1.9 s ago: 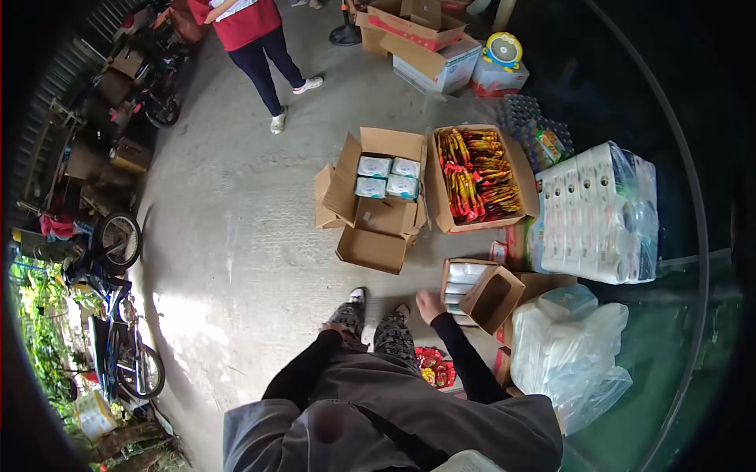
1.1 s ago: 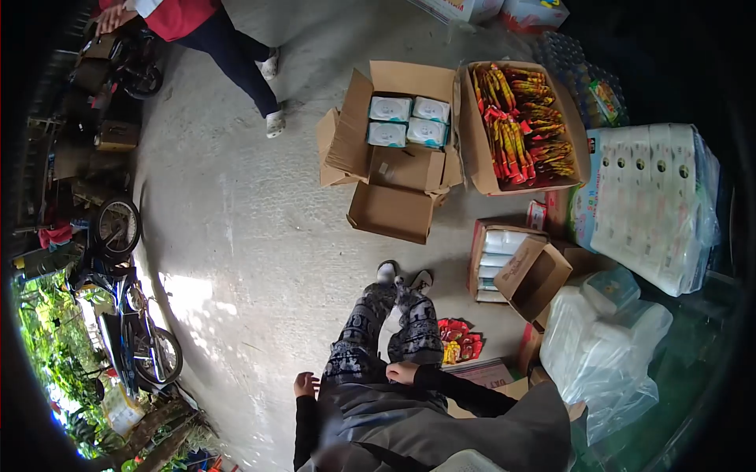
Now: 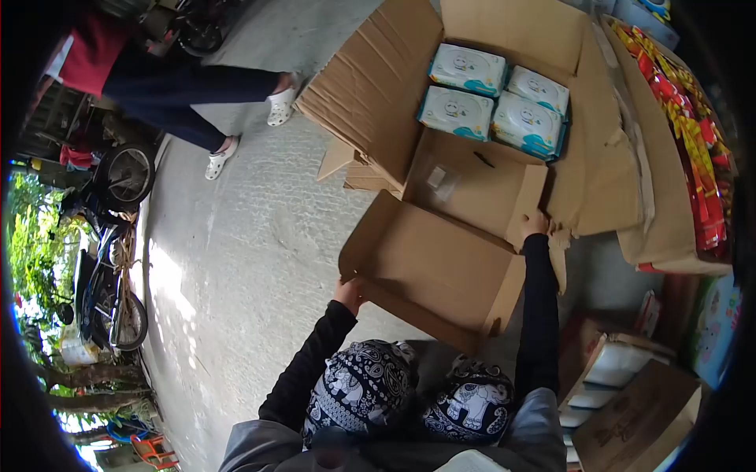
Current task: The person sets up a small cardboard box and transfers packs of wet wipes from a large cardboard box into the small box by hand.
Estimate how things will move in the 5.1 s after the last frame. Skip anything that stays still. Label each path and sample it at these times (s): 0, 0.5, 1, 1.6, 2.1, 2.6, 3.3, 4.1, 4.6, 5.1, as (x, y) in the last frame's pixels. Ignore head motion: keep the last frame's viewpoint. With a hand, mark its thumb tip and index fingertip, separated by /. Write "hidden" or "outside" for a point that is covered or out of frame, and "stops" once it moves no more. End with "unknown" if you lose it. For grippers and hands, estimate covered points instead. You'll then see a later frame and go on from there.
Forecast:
flat cardboard mailer box with hinged lid: (455, 234) (432, 268) (349, 284) (308, 249) (300, 245) (294, 244) (241, 328) stops
small open brown cardboard box: (638, 419) (638, 419) (638, 419) (638, 419) (638, 419) (638, 419) (638, 419) (642, 440) (625, 382) (369, 269)
left hand: (363, 274)/(359, 269) (304, 283)/(311, 280) (229, 245)/(234, 240) (231, 203)/(221, 190) (363, 288)/(350, 275) (346, 308)/(344, 296) (321, 310)/(313, 289) (371, 286)/(365, 266) (326, 321)/(308, 299) (283, 386)/(267, 375)
right hand: (523, 212)/(538, 202) (525, 235)/(533, 225) (440, 325)/(440, 318) (403, 345)/(403, 342) (422, 336)/(420, 334) (464, 335)/(459, 330) (466, 331)/(461, 326) outside outside (396, 320)/(404, 316)

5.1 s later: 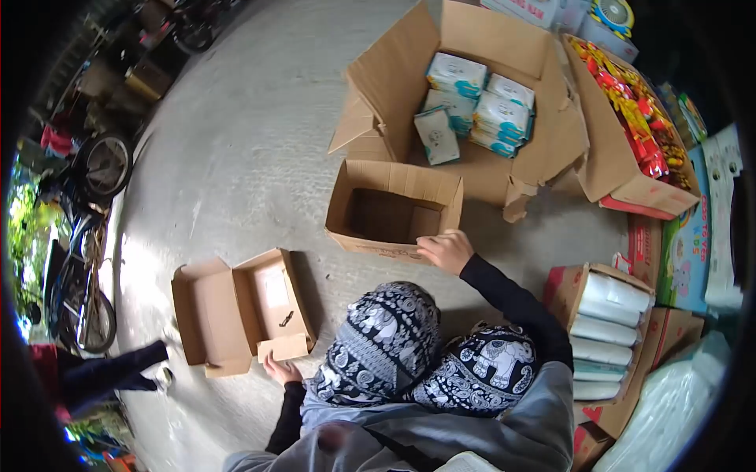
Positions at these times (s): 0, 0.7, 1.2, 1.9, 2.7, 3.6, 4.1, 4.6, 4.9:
small open brown cardboard box: (395, 210) (392, 228) stops
white and teal wet wipes pack: (436, 136) (436, 136) (436, 145) (429, 213) (424, 221) (430, 232) stops
white and teal wet wipes pack: (502, 116) (502, 116) (502, 116) (502, 116) (502, 116) (502, 116) (498, 117) (470, 136) (433, 193)
left hand: (285, 364)/(269, 350) (374, 203)/(378, 199) (392, 205)/(397, 203) (405, 202)/(413, 205) (422, 225)/(418, 222) (454, 174)/(452, 184) (467, 120)/(465, 122) (443, 118)/(453, 126) (411, 205)/(412, 196)
right hand: (421, 252)/(429, 247) (457, 155)/(462, 150) (435, 148)/(449, 144) (446, 215)/(437, 212) (422, 237)/(426, 223) (508, 132)/(511, 136) (510, 119)/(520, 126) (495, 135)/(496, 128) (453, 184)/(442, 164)

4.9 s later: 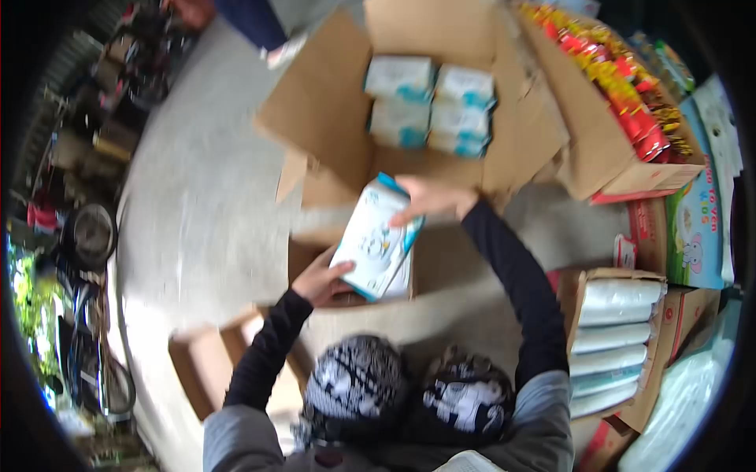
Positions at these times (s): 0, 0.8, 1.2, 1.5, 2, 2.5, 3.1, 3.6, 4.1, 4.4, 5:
small open brown cardboard box: (351, 269) (351, 269) (352, 270) (359, 257) (409, 203) stops
white and teal wet wipes pack: (378, 238) (389, 267) (439, 212) (439, 212) (439, 212) (439, 212) (439, 212) (439, 212) (439, 212) (439, 212) hidden
white and teal wet wipes pack: (399, 78) (399, 78) (399, 78) (399, 78) (399, 78) (399, 78) (399, 78) (399, 77) (420, 92) (425, 132) (442, 199)
left hand: (350, 262)/(356, 245) (399, 279)/(389, 289) (301, 270)/(279, 254) (299, 269)/(296, 275) (347, 198)/(342, 204) (331, 202)/(332, 200) (343, 144)/(348, 141) (379, 91)/(377, 86) (400, 87)/(391, 79) (403, 112)/(409, 122) (436, 183)/(443, 189)
right hand: (394, 228)/(381, 203) (389, 254)/(391, 253) (412, 252)/(423, 245) (417, 257)/(426, 253) (473, 202)/(479, 198) (467, 195)/(479, 203) (411, 94)/(409, 106) (406, 74)/(400, 87) (430, 82)/(426, 93) (434, 111)/(429, 117) (448, 185)/(466, 176)

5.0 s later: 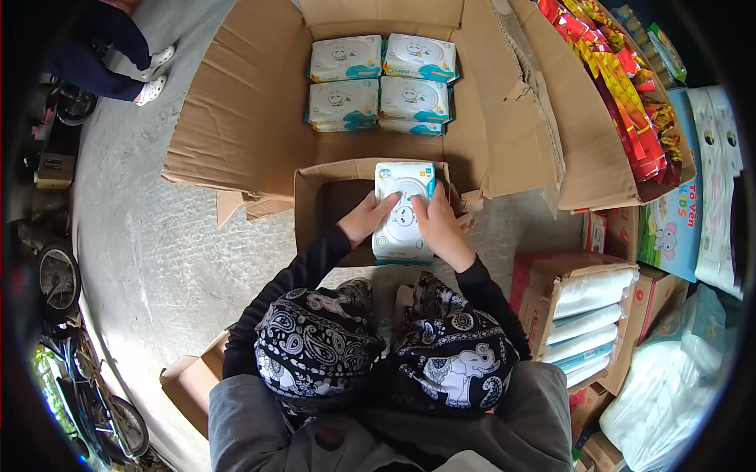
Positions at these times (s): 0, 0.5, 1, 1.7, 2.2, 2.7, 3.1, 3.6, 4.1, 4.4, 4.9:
white and teal wet wipes pack: (421, 57) (421, 57) (421, 57) (418, 55) (415, 103) (408, 210) stops
left hand: (397, 198)/(404, 198) (404, 201)/(389, 199) (395, 130)/(389, 152) (399, 55)/(403, 64) (388, 93)/(397, 98) (399, 202)/(403, 195) (409, 200)/(396, 180) (401, 200)/(397, 186) (378, 193)/(386, 184) (377, 196)/(386, 188) (377, 203)/(387, 195)
right hand: (412, 202)/(431, 183) (420, 203)/(437, 186) (430, 104)/(433, 96) (440, 57)/(444, 62) (456, 114)/(463, 104) (422, 245)/(442, 210) (420, 240)/(442, 205) (426, 231)/(442, 195) (617, 288)/(673, 59) (619, 227)/outside (618, 149)/outside

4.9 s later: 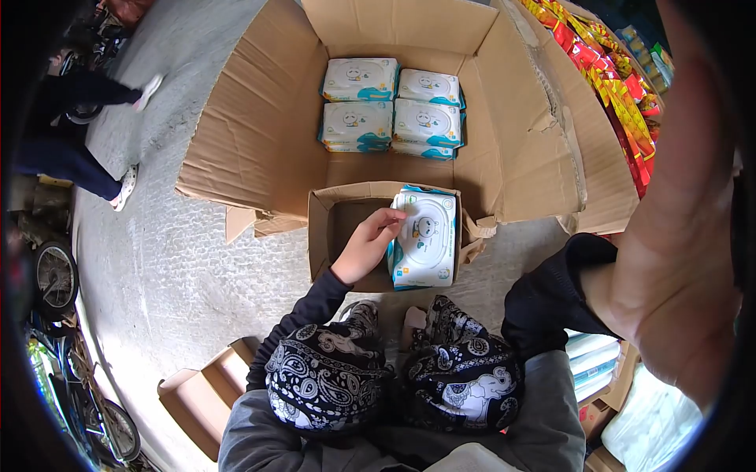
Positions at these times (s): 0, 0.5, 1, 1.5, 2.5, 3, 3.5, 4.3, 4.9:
white and teal wet wipes pack: (428, 122) (428, 122) (428, 122) (431, 122) (343, 247) (356, 244) (359, 220) (363, 240) (363, 240)
white and teal wet wipes pack: (357, 123) (357, 123) (357, 123) (357, 123) (357, 123) (357, 123) (357, 123) (359, 124) (371, 147)
left hand: (396, 228)/(405, 220) (396, 227)/(405, 218) (399, 125)/(398, 125) (419, 126)/(409, 123) (349, 237)/(349, 234) (359, 225)/(360, 233) (364, 221)/(364, 219) (344, 110)/(349, 115) (352, 139)/(352, 149)
right hand: (647, 201)/(618, 42) (637, 127)/(577, 19) (463, 105)/(460, 110) (446, 126)/(445, 134) (350, 217)/(360, 204) (364, 217)/(368, 210) (368, 258)/(371, 251) (392, 130)/(394, 136) (385, 135)/(386, 144)

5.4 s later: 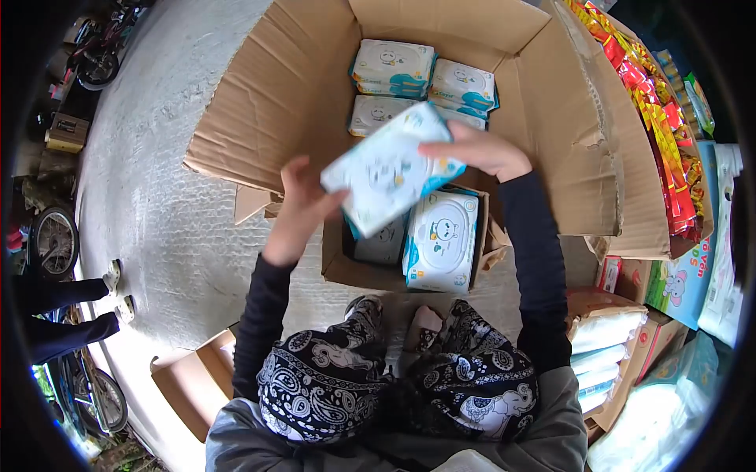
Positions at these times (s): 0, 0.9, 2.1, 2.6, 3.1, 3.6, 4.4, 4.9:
white and teal wet wipes pack: (392, 168) (383, 235) (383, 227) (383, 227) (383, 227) hidden hidden hidden
white and teal wet wipes pack: (463, 119) (463, 119) (456, 131) (453, 146) (440, 120) (371, 229) (382, 231) (382, 231)
left hand: (342, 192)/(326, 171) (379, 245)/(372, 224) (441, 127)/(436, 105) (448, 144)/(430, 124) (441, 125)/(423, 100) (371, 238)/(366, 208) (380, 190)/(366, 187) (394, 72)/(393, 81)
right hand: (422, 150)/(414, 144) (390, 215)/(391, 213) (458, 137)/(452, 141) (474, 141)/(459, 143) (478, 104)/(462, 107) (389, 215)/(407, 203) (412, 154)/(414, 147) (424, 52)/(438, 47)

